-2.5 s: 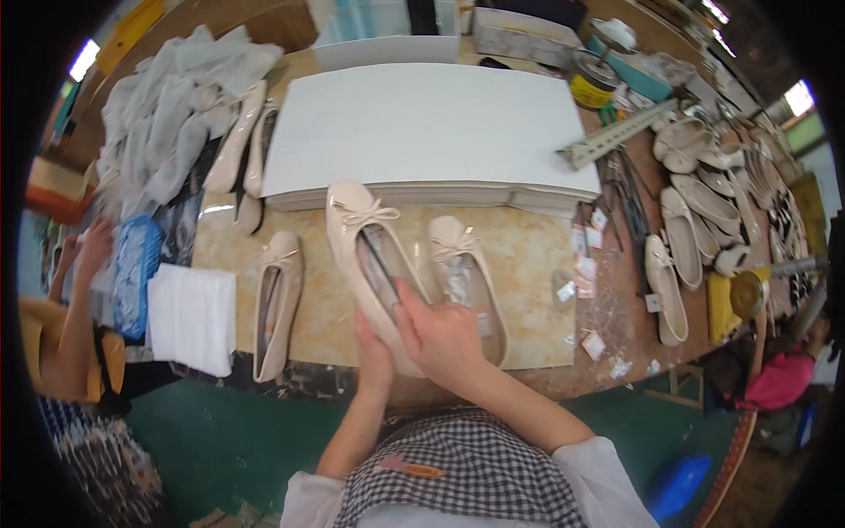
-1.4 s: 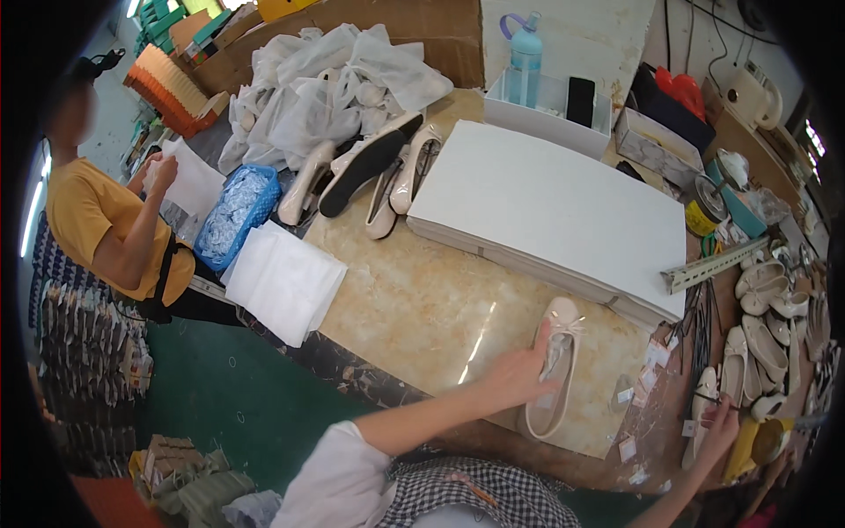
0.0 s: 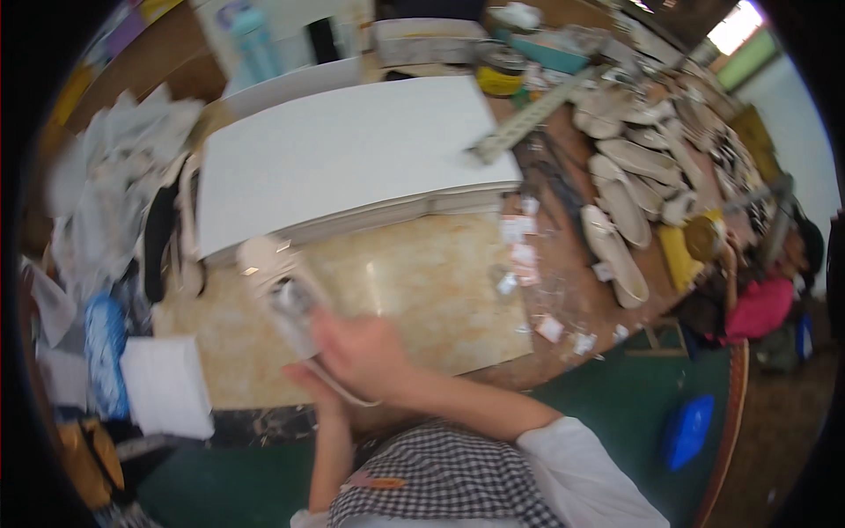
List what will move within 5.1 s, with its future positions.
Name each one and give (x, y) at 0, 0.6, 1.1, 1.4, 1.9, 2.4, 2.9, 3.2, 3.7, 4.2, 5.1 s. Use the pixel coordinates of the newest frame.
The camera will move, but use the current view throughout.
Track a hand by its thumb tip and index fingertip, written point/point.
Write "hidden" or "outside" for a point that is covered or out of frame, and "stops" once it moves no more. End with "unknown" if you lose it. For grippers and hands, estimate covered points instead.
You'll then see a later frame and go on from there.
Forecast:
beige ballet flat: (614, 255) (605, 260) (419, 271) (324, 317) (287, 351) (309, 327) stops
beige ballet flat: (621, 201) (621, 201) (611, 202) (619, 217) (360, 311) stops
beige ballet flat: (639, 161) (639, 161) (639, 161) (635, 243) (417, 305) stops
left hand: (284, 364)/(312, 326) (377, 253)/(408, 241) (402, 288)/(430, 290) (305, 330)/(330, 316) (284, 368)/(266, 345) (396, 333)/(390, 313) (559, 334)/(563, 319) (516, 305)/(524, 325) (542, 343)/(551, 329) (523, 313)/(518, 308) (480, 293)/(490, 278)
right hand: (321, 332)/(319, 305) (628, 275)/(626, 268) (618, 199)/(623, 193) (626, 216)/(628, 216) (399, 328)/(407, 284) (537, 232)/(541, 232) (636, 257)/(634, 250) (528, 360)/(528, 350) (601, 342)/(594, 325) (569, 337)/(570, 312) (556, 314)/(554, 310)

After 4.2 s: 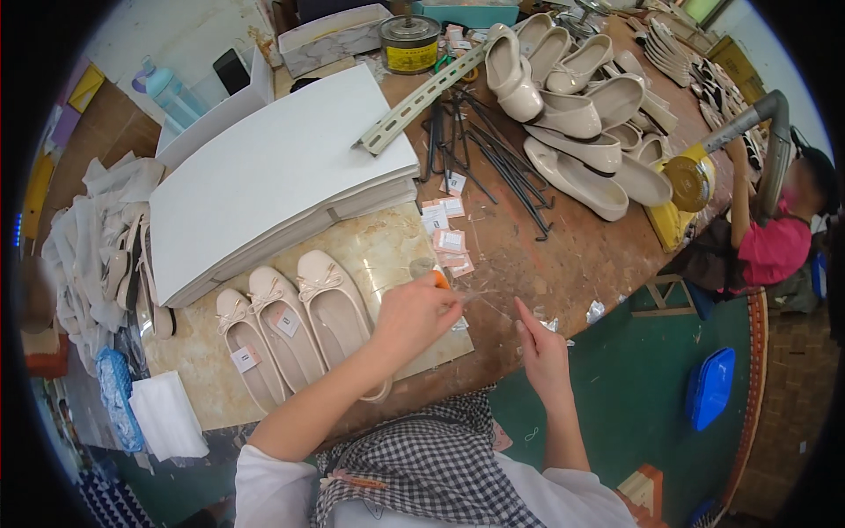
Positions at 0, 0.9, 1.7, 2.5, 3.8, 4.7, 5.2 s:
clear plastic tag fastener: (486, 298) (483, 294) (442, 314) (332, 323) (336, 329) (332, 336) (330, 335)
left hand: (457, 309)/(452, 304) (411, 291)/(417, 274) (436, 312)/(436, 306) (335, 348)/(326, 335) (336, 349)/(327, 333) (331, 350)/(325, 343) (330, 350)/(324, 341)
right hand: (523, 327)/(522, 298) (497, 305)/(495, 300) (448, 319)/(448, 317) (350, 315)/(348, 311) (345, 319)/(349, 318) (341, 332)/(347, 326) (339, 333)/(344, 330)

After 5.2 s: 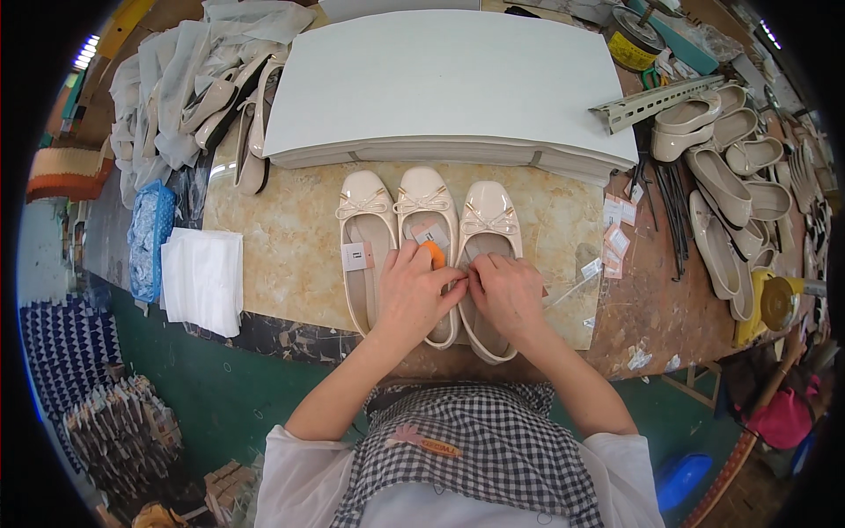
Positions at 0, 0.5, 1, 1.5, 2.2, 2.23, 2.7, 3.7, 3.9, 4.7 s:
pink and white hang tag: hidden hidden (503, 304) (501, 292) (493, 283) (493, 283) (490, 283) hidden hidden hidden
clear plastic tag fastener: (466, 272) (470, 256) (490, 274) (494, 268) (490, 265) (490, 265) hidden hidden hidden hidden
white stuffing paper: hidden hidden hidden hidden hidden hidden hidden (516, 361) (488, 310) (497, 259)
left hand: (460, 287)/(458, 275) (462, 265)/(459, 254) (462, 242)/(465, 266) (479, 265)/(483, 260) (480, 268)/(481, 266) (481, 268)/(480, 266) (480, 267)/(477, 263) (497, 308)/(497, 290) (487, 251)/(489, 233) (517, 359)/(504, 327)
right hand: (475, 274)/(482, 274) (479, 265)/(481, 261) (501, 290)/(494, 279) (510, 272)/(505, 266) (501, 265)/(504, 263) (501, 265)/(505, 263) (534, 266)/(533, 258) (519, 311)/(523, 260) (490, 336)/(492, 274) (505, 277)/(514, 226)

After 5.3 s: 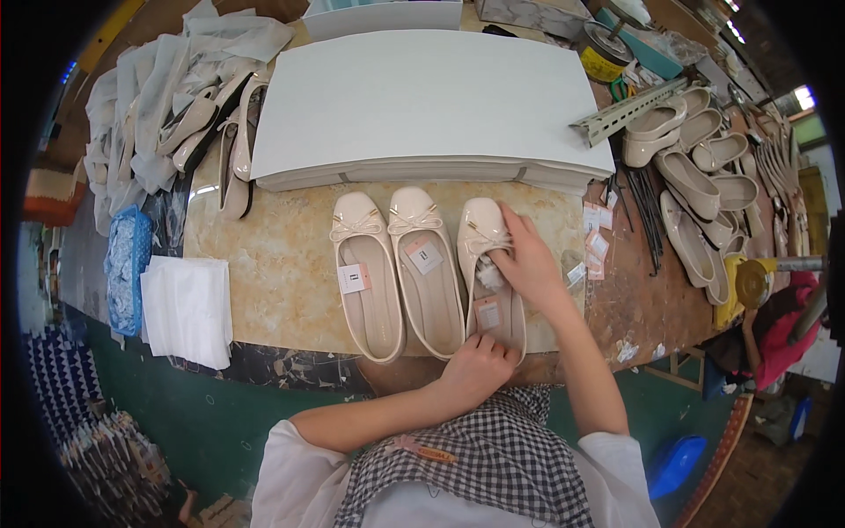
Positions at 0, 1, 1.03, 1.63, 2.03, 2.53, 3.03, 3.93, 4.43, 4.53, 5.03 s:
beige ballet flat: (367, 277) (367, 277) (367, 277) (367, 277) (367, 277) (367, 277) (367, 277) (370, 267) (360, 268) (357, 268) (346, 270)
white stuffing paper: hidden (495, 170) (517, 234) (484, 214) (414, 249) (407, 232) stops
white stuffing paper: hidden hidden hidden hidden hidden hidden (510, 321) (362, 250) (341, 241) (338, 241) (327, 226)
left hand: (507, 371)/(498, 360) (519, 219)/(527, 170) (530, 261)/(544, 212) (449, 273)/(441, 245) (489, 350)/(454, 313) (425, 99)/(401, 66) (477, 316)/(472, 306) (436, 343)/(412, 319) (330, 313)/(318, 289) (342, 299)/(333, 277) (296, 290)/(354, 260)
right hand: (493, 258)/(502, 211) (577, 276)/(580, 235) (570, 273)/(565, 239) (467, 265)/(464, 223) (426, 260)/(418, 224) (488, 261)/(486, 219) (509, 274)/(484, 257) (368, 252)/(356, 222) (612, 184)/(614, 185) (607, 167)/(610, 171) (632, 264)/(638, 258)

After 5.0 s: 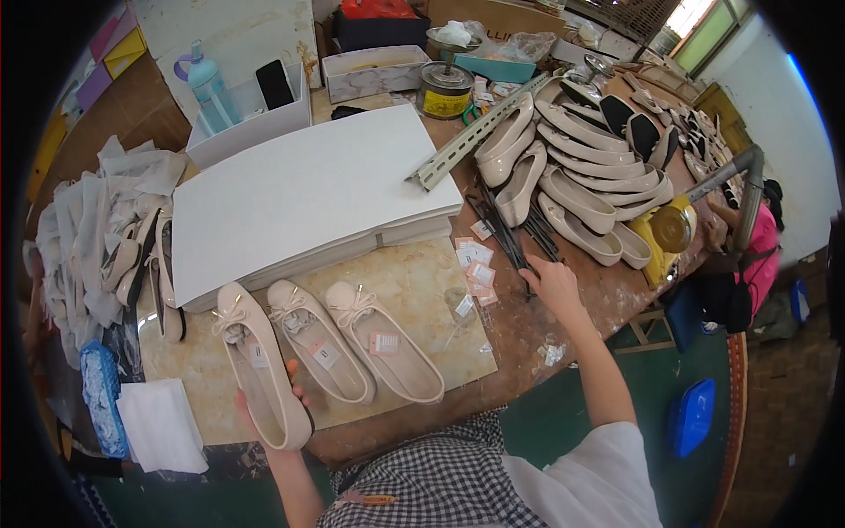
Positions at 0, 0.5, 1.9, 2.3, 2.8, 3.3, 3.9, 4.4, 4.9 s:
beige ballet flat: (261, 366) (274, 343) (282, 331) (257, 381) (250, 378) stops
beige ballet flat: (321, 342) (321, 342) (321, 342) (321, 342) (309, 353) (297, 327) (284, 325) (275, 372) (275, 372)
beige ballet flat: (384, 343) (384, 343) (384, 343) (384, 343) (384, 343) (384, 343) (384, 295) (384, 263) (372, 305)
pink and white hang tag: (384, 343) (384, 343) (384, 343) (384, 343) (384, 343) hidden hidden hidden (369, 334)
white stuffing paper: (297, 322) (297, 322) (297, 322) (297, 322) (289, 320) (282, 294) hidden hidden hidden
white stuffing paper: (236, 334) (253, 304) hidden hidden hidden hidden hidden hidden hidden
black shoe support stick: (508, 244) (560, 218) (277, 321) (260, 383) (249, 388) stops
black shoe support stick: hidden hidden hidden hidden (526, 231) (318, 312) (295, 347) (279, 375) (279, 375)
left hand: (230, 391)/(268, 356) (231, 376)/(293, 343) (269, 390)/(289, 339) (260, 389)/(253, 375) (301, 366)/(307, 341) (295, 353)/(305, 328) (322, 333)/(303, 309) (399, 292)/(381, 273) (368, 320)/(381, 302)
right hand: (523, 271)/(529, 263) (550, 262)/(561, 231) (305, 351)/(294, 319) (481, 255)/(483, 246) (533, 258)/(536, 247) (350, 351)/(331, 329) (305, 344)/(304, 316) (346, 315)/(345, 284) (427, 293)/(429, 255)

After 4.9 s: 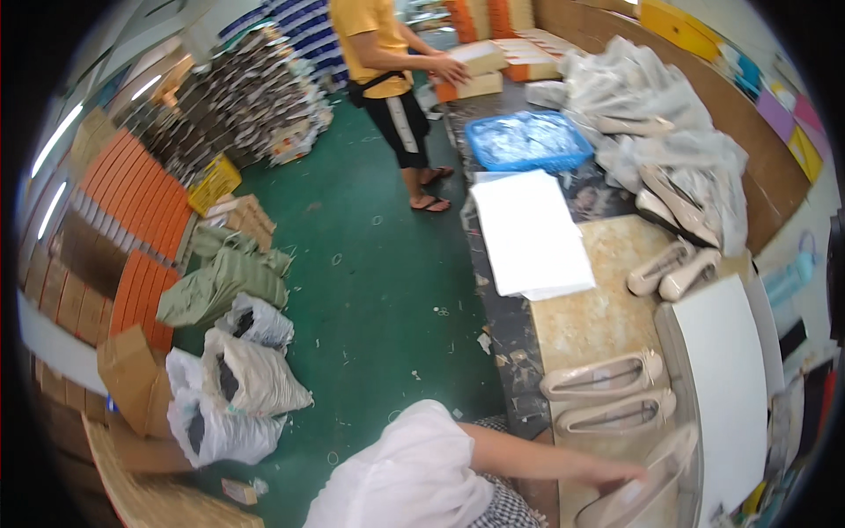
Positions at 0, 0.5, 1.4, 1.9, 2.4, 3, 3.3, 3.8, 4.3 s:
beige ballet flat: (602, 378) (602, 378) (608, 371) (644, 166) (644, 178) (645, 194) (645, 203) stops
beige ballet flat: (615, 416) (615, 416) (637, 409) (663, 197) (681, 219) stops
beige ballet flat: (644, 486) (640, 439) (597, 455) (649, 232) (677, 252) stops
beige ballet flat: outside outside outside outside hidden (630, 410) (638, 433) (655, 432) (655, 432)
beige ballet flat: outside outside outside outside outside (660, 461) stops
beige ballet flat: outside outside outside outside outside outside (649, 500) (668, 491) (668, 491)
pink and white hang tag: (631, 491) (650, 445) hidden hidden hidden hidden hidden hidden hidden
white stuffing paper: hidden hidden hidden hidden hidden hidden hidden (731, 411) (626, 506)
black shoe support stick: (613, 421) (613, 421) (632, 408) hidden hidden hidden hidden hidden hidden
black shoe support stick: hidden (651, 469) (595, 454) hidden hidden hidden hidden hidden hidden
left hand: (640, 488)/(643, 490) (631, 421)/(636, 442) (589, 442)/(619, 420) (635, 213)/(648, 197) (662, 443)/(687, 422) (595, 394)/(608, 375) (609, 406)/(627, 385) (709, 435)/(718, 425) (646, 496)/(655, 489)
right hand: outside (615, 509)/(635, 490) outside/(648, 520) outside outside outside (567, 523)/(578, 518) outside (618, 515)/(660, 504)

